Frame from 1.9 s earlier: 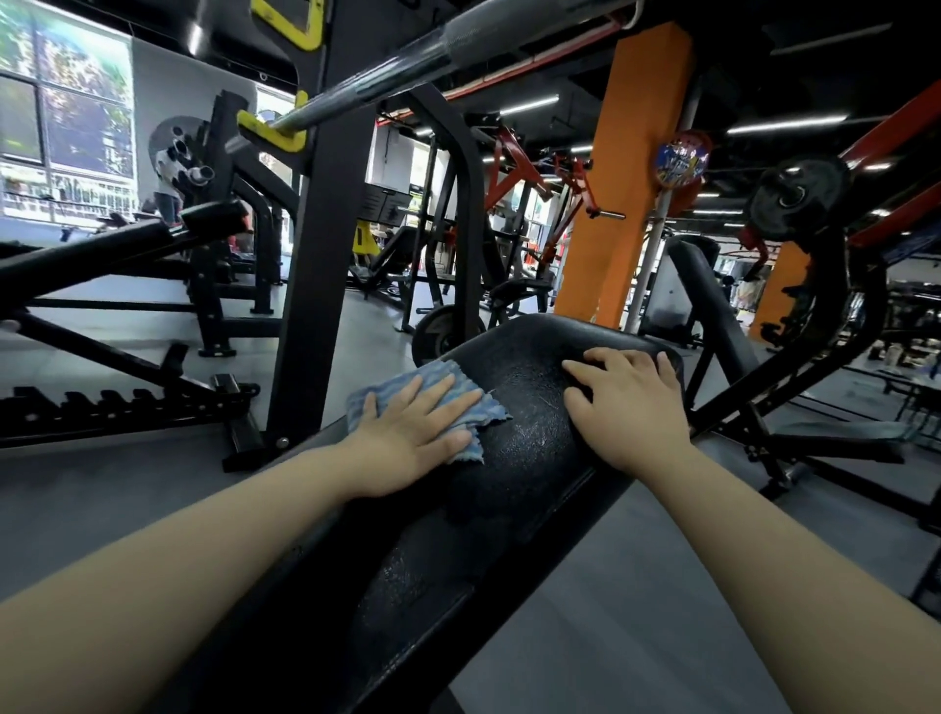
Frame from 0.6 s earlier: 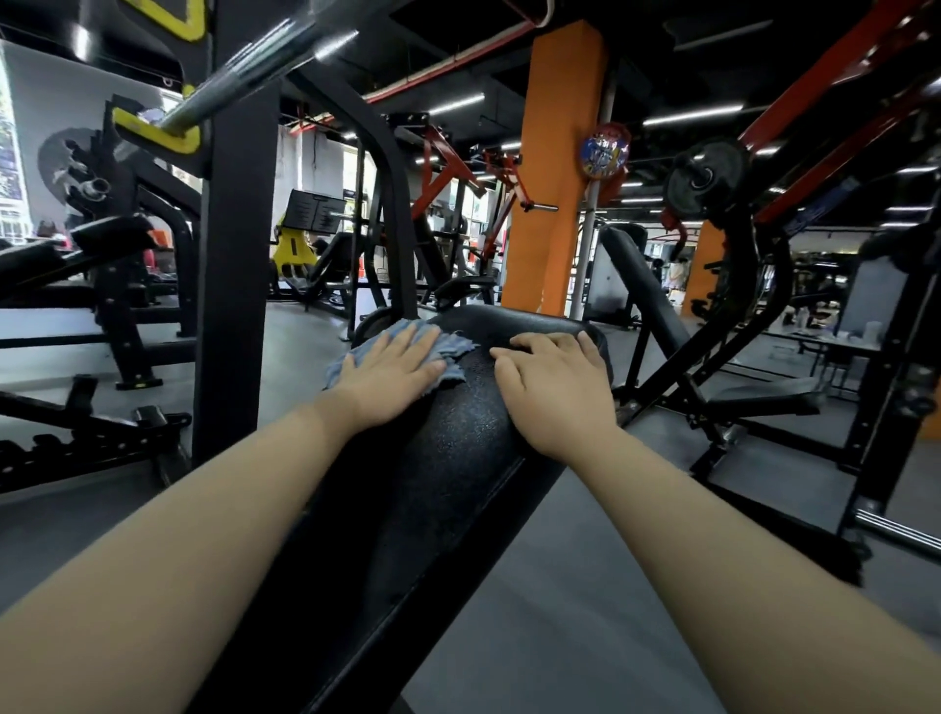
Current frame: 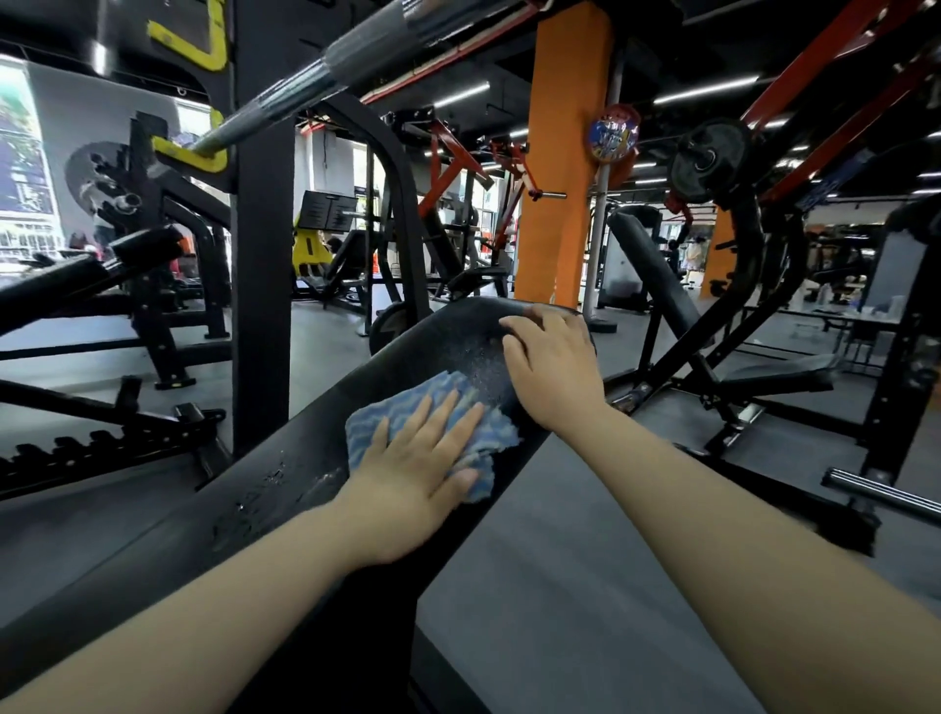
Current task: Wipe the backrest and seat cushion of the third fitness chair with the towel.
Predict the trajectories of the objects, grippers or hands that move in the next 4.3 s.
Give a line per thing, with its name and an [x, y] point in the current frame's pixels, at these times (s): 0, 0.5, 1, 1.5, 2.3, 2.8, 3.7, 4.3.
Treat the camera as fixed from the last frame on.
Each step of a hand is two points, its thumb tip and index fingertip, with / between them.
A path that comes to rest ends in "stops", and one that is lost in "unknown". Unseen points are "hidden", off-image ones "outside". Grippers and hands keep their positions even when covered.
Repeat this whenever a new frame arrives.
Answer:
blue patterned towel: [429, 436] [473, 373] [499, 328] [507, 367] [504, 365] [448, 428] [445, 417] [479, 348]
left hand: [481, 468]/[475, 394] [519, 379]/[517, 335] [540, 333]/[539, 303] [559, 386]/[559, 327] [567, 404]/[575, 351] [509, 536]/[517, 451] [338, 628]/[326, 517] [324, 644]/[305, 531]
right hand: [515, 333]/[506, 316] [558, 366]/[556, 351] [554, 362]/[551, 332] [598, 353]/[581, 310] [567, 353]/[545, 324] [467, 415]/[458, 381] [407, 451]/[393, 407] [455, 367]/[464, 332]

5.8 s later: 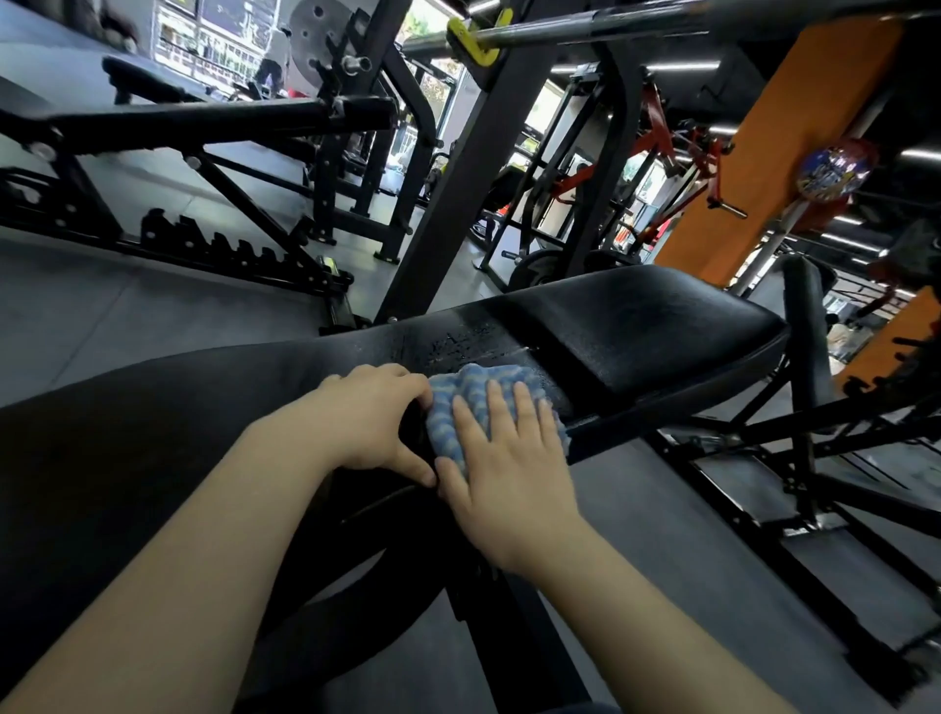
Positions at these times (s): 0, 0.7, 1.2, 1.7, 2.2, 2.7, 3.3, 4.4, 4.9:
blue patterned towel: [496, 420] [549, 354] [507, 376] [473, 349] [572, 374] [437, 437] [500, 382] [493, 315] [385, 336]
left hand: [443, 479]/[435, 401] [443, 458]/[430, 392] [443, 461]/[436, 391] [433, 455]/[424, 391] [424, 433]/[412, 386] [364, 406]/[397, 379] [381, 392]/[391, 375] [384, 408]/[382, 376] [382, 415]/[378, 376]
right hand: [443, 460]/[454, 386] [531, 369]/[537, 324] [495, 394]/[494, 343] [437, 374]/[424, 338] [553, 386]/[548, 347] [379, 479]/[399, 442] [437, 401]/[448, 352] [459, 324]/[468, 293] [356, 354]/[352, 323]

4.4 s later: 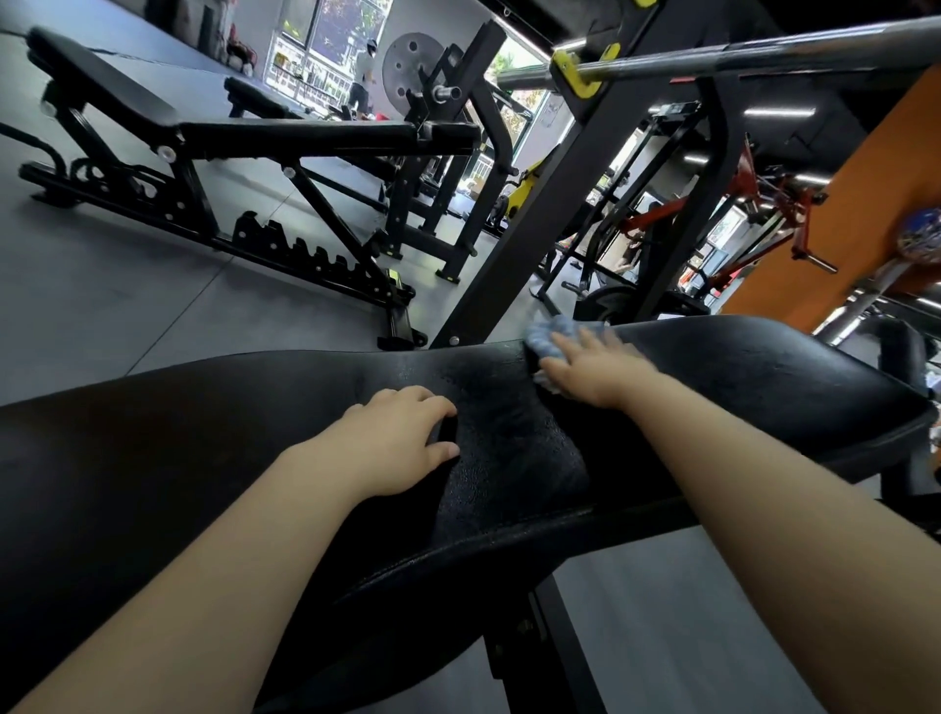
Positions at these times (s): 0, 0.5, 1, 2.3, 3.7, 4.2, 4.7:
blue patterned towel: [578, 352] [463, 360] [521, 348] [526, 386] [804, 393] [599, 491] [623, 424]
left hand: [461, 440]/[460, 403] [459, 446]/[455, 402] [432, 446]/[428, 401] [454, 471]/[454, 438] [587, 485]/[582, 427] [536, 537]/[532, 433] [495, 552]/[504, 432]
right hand: [542, 357]/[552, 325] [434, 375]/[431, 343] [476, 348]/[489, 326] [511, 401]/[502, 375] [733, 383]/[738, 359] [536, 530]/[513, 451] [556, 431]/[555, 386]

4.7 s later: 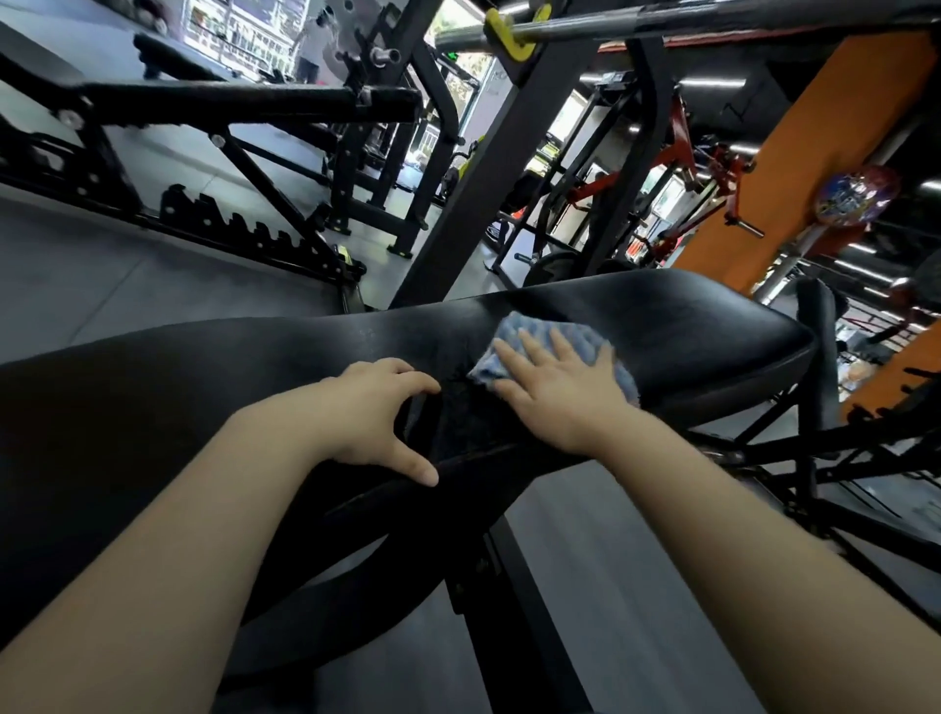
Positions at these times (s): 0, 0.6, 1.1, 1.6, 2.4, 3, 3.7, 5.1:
blue patterned towel: [554, 365] [490, 315] [459, 324] [439, 442] [549, 375] [512, 420] [437, 404] [291, 379]
left hand: [440, 483]/[446, 380] [436, 480]/[436, 377] [447, 404]/[431, 381] [439, 344]/[446, 330] [600, 367]/[588, 324] [530, 463]/[554, 383] [477, 409]/[496, 364] [327, 382]/[335, 338]
right hand: [494, 375]/[494, 336] [457, 322]/[451, 298] [422, 337]/[413, 311] [436, 432]/[406, 416] [621, 420]/[626, 381] [541, 459]/[528, 433] [473, 453]/[531, 421] [377, 469]/[458, 430]

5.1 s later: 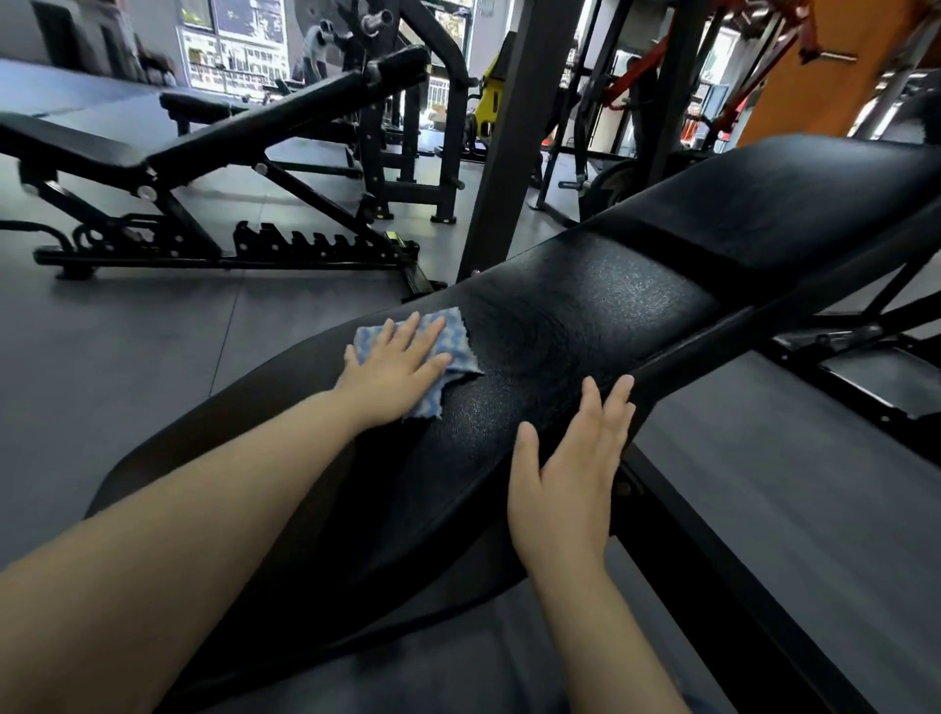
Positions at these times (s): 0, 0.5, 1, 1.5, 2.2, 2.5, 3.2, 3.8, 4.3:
blue patterned towel: [416, 361] [462, 316] [515, 321] [350, 349] [379, 392] [441, 391] [353, 541] [307, 567] [146, 642]
left hand: [448, 355]/[440, 315] [492, 309]/[481, 278] [543, 316]/[546, 277] [385, 337]/[363, 312] [408, 390]/[399, 345] [490, 385]/[470, 336] [429, 575]/[412, 469] [347, 627]/[361, 513] [225, 663]/[202, 558]
right hand: [525, 419]/[589, 366] [522, 412]/[582, 362] [523, 398]/[573, 361] [514, 413]/[559, 364] [528, 423]/[589, 379] [532, 441]/[571, 389] [472, 490]/[499, 441] [372, 521]/[395, 471] [286, 608]/[311, 547]

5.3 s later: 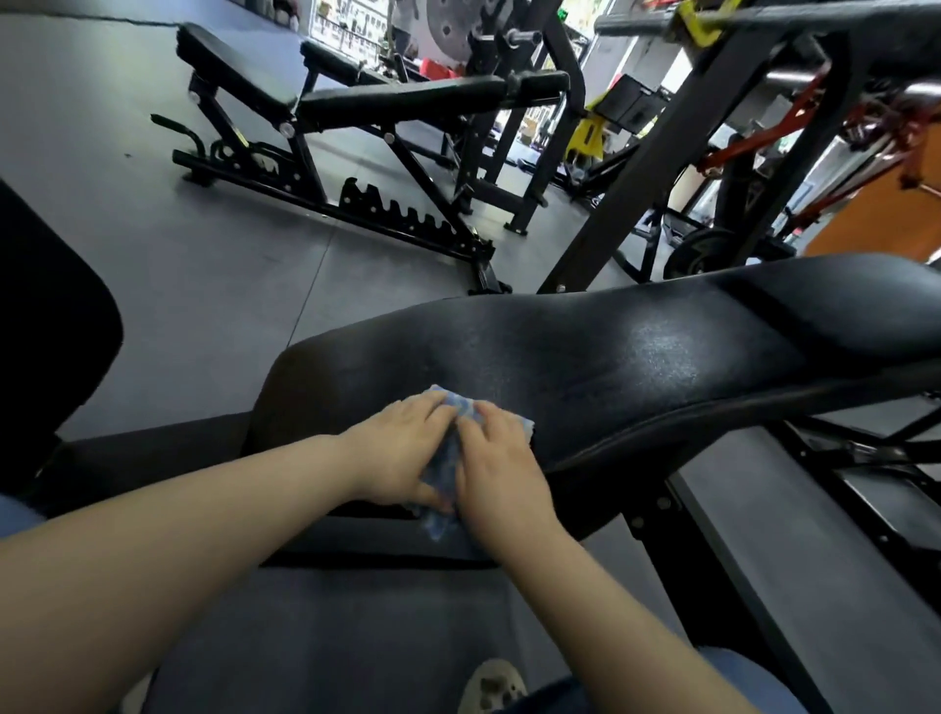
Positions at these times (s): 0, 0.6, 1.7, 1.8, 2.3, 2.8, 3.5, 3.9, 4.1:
blue patterned towel: [463, 449] [528, 419] [415, 426] [428, 411] [489, 331] [496, 354] [441, 323] [395, 407] [421, 377]
left hand: [456, 509]/[458, 408] [403, 500]/[443, 418] [352, 464]/[385, 377] [356, 459]/[389, 373] [355, 480]/[393, 389] [344, 490]/[387, 386] [348, 487]/[376, 387] [301, 494]/[324, 403] [301, 494]/[333, 399]
right hand: [441, 481]/[458, 445] [501, 430]/[493, 394] [378, 450]/[362, 412] [402, 433]/[388, 395] [449, 348]/[451, 318] [477, 366]/[466, 334] [403, 337]/[403, 311] [366, 440]/[345, 403] [398, 394]/[382, 363]

